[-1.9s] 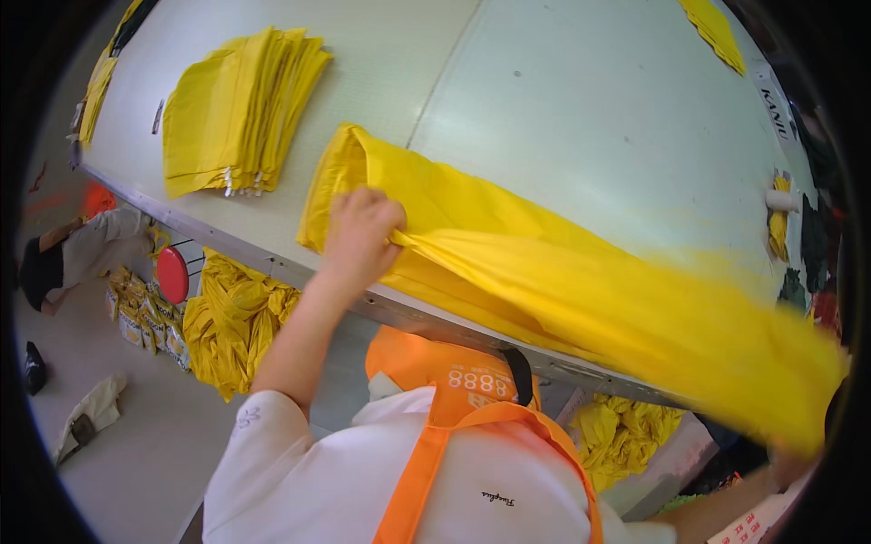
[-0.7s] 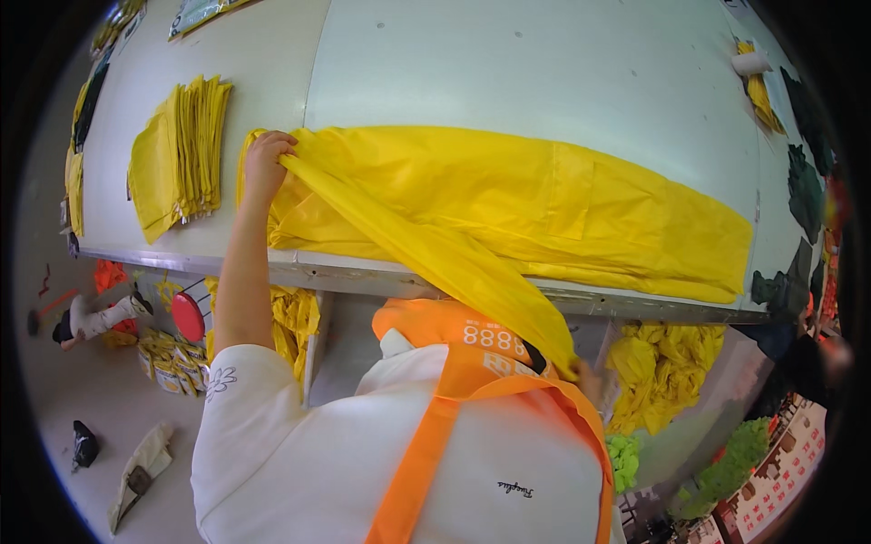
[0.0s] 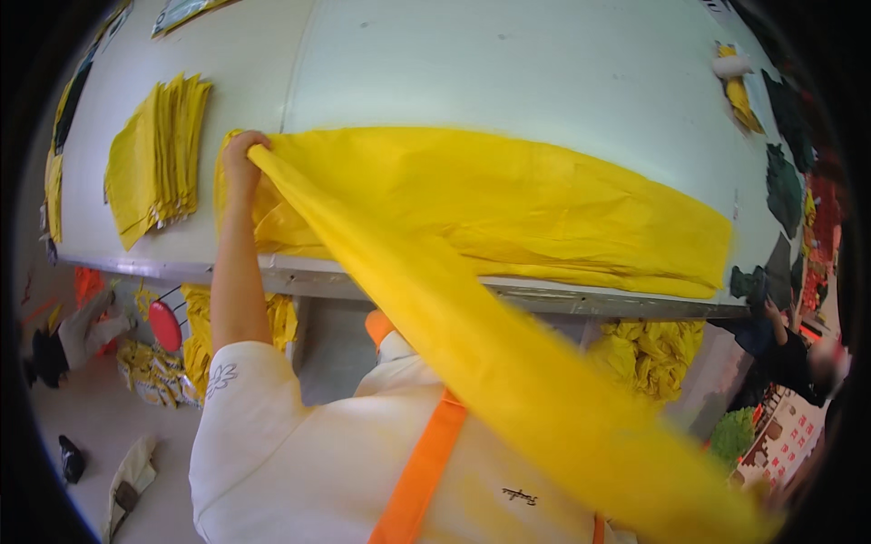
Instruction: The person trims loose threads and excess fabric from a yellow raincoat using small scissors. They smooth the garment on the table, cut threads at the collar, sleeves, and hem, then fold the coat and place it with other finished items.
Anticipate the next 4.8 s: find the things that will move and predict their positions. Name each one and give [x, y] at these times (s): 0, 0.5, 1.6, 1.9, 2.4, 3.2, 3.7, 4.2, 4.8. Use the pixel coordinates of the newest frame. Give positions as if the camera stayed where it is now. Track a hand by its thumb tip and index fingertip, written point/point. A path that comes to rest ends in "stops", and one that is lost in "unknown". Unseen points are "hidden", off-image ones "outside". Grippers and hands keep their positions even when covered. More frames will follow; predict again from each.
yellow rain trousers: [456, 231] [516, 209] [605, 230] [614, 229] [561, 220] [464, 144] [376, 188] [352, 187] [374, 185]
left hand: [263, 147]/[264, 146] [397, 175]/[355, 143] [586, 263]/[597, 214] [601, 262]/[616, 213] [602, 257]/[610, 212] [318, 153]/[360, 138] [276, 157]/[284, 170] [285, 165]/[291, 161] [280, 162]/[287, 168]
right hand: [770, 361]/[773, 343] [673, 211]/[672, 213] [674, 274]/[671, 278] [670, 273]/[665, 283] [669, 277]/[666, 289] [405, 238]/[400, 232] [394, 160]/[396, 146] [342, 173]/[337, 167] [327, 159]/[329, 152]

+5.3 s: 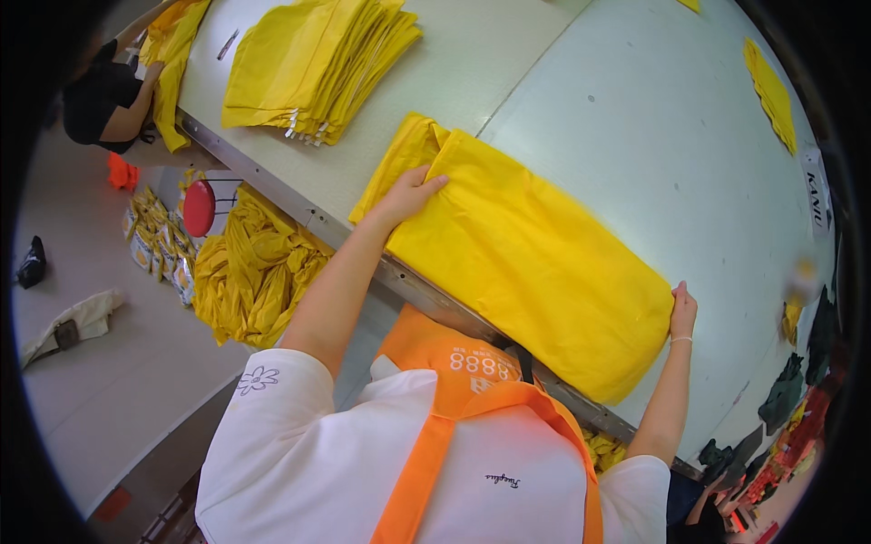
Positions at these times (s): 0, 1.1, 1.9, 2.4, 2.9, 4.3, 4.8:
yellow rain trousers: [524, 258] [514, 283] [585, 307] [562, 284] [555, 284] stops
small metal thread snips: hidden [745, 386] [683, 320] [522, 202] [524, 201] [517, 219] [516, 216]
left hand: [445, 178]/[451, 178] [394, 182]/[380, 175] [478, 185]/[472, 183] [490, 209]/[496, 207] [491, 210]/[494, 216] [501, 188]/[485, 179] [485, 179]/[478, 177]
right hand: [682, 283]/[669, 296] [731, 384]/[740, 383] [706, 307]/[700, 303] [499, 197]/[503, 203] [510, 201]/[509, 212] [509, 219]/[521, 220] [508, 221]/[520, 216]

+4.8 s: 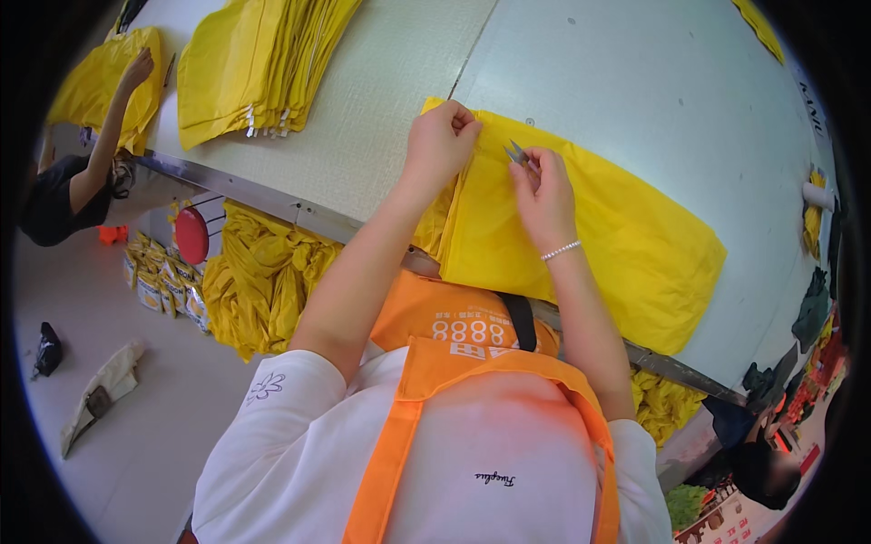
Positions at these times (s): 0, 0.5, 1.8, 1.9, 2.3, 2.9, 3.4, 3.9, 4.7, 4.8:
small metal thread snips: [521, 159] [501, 131] [499, 149] [509, 142] [496, 135] [494, 151] [506, 144] [537, 137] [525, 146] [529, 145]
left hand: [476, 125]/[468, 125] [481, 127]/[471, 125] [474, 120]/[471, 130] [475, 119]/[473, 130] [479, 127]/[474, 136] [477, 120]/[474, 125] [441, 123]/[438, 131] [453, 146]/[451, 144] [492, 131]/[487, 143] [492, 129]/[488, 143]
right hand: [513, 166]/[524, 159] [502, 143]/[513, 136] [501, 161]/[511, 150] [506, 155]/[516, 145] [501, 146]/[509, 139] [500, 164]/[508, 152] [508, 155]/[517, 147] [512, 139]/[524, 135] [502, 147]/[505, 156] [507, 148]/[512, 154]

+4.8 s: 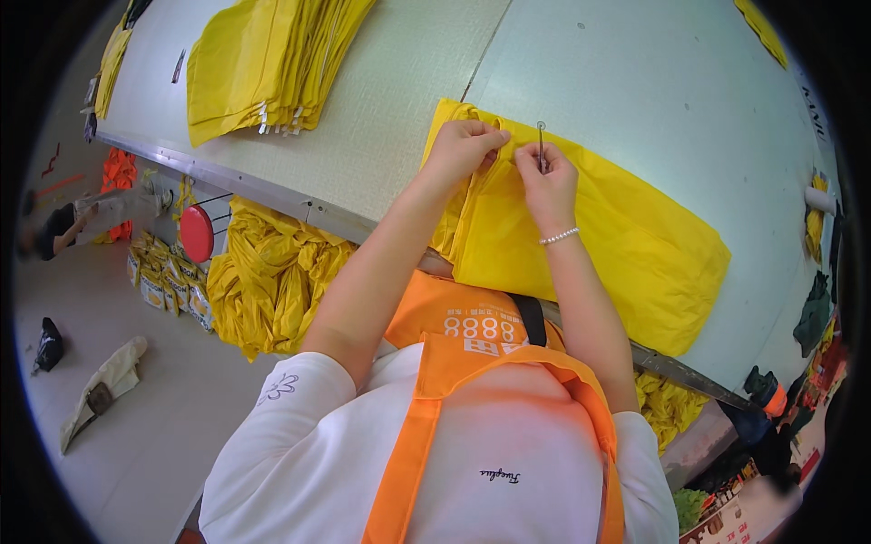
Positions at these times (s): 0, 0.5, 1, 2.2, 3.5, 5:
small metal thread snips: [542, 148] [530, 156] [557, 143] [525, 139] [545, 130] [571, 127]
left hand: [505, 132]/[501, 145] [508, 132]/[507, 146] [513, 134]/[509, 149] [502, 123]/[499, 125] [506, 128]/[508, 141] [508, 130]/[510, 138]
right hand: [520, 150]/[524, 157] [518, 160]/[530, 158] [540, 148]/[545, 164] [528, 147]/[535, 140] [532, 131]/[531, 140] [551, 123]/[550, 134]

